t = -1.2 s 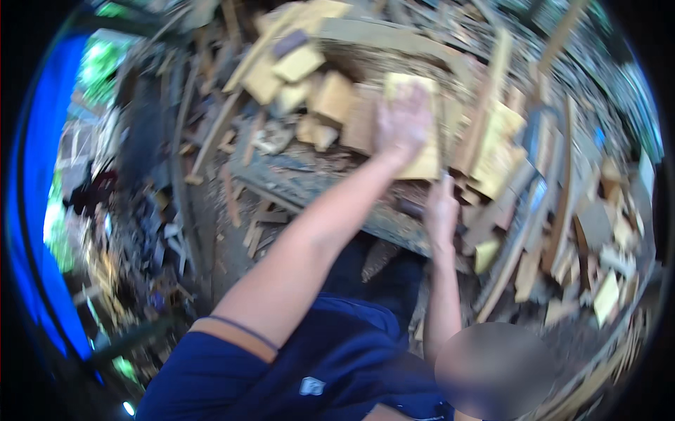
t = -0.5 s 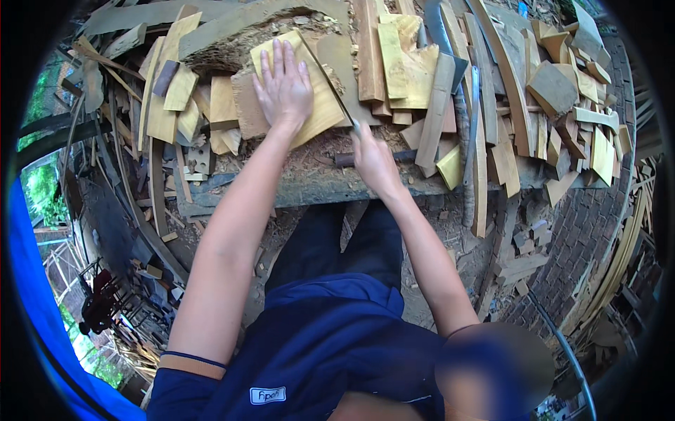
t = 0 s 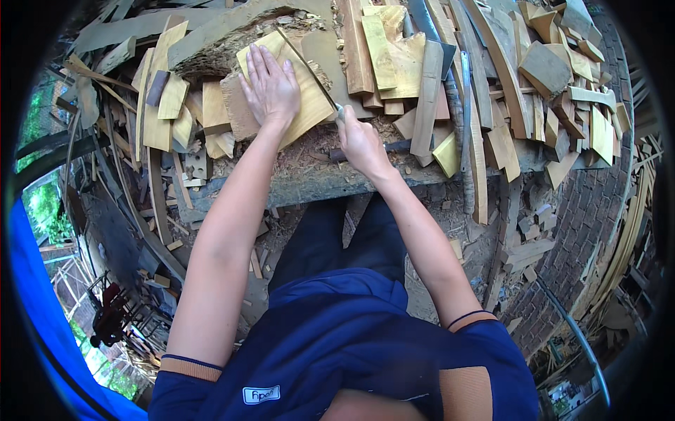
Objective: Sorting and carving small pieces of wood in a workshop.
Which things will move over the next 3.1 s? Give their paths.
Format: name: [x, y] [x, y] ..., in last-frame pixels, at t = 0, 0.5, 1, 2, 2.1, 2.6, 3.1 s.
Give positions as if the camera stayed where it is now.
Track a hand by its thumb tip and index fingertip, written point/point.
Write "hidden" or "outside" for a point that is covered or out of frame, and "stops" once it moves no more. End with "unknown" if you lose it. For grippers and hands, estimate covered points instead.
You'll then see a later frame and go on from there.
long thin metal file with handle: [316, 79] [330, 104] [331, 106] [319, 89] [334, 113] [340, 118] [320, 87]
right hand: [344, 132]/[350, 129] [347, 141]/[354, 137] [349, 141]/[355, 138] [343, 135]/[350, 133] [348, 148]/[354, 144] [352, 149]/[357, 145] [344, 136]/[347, 130]

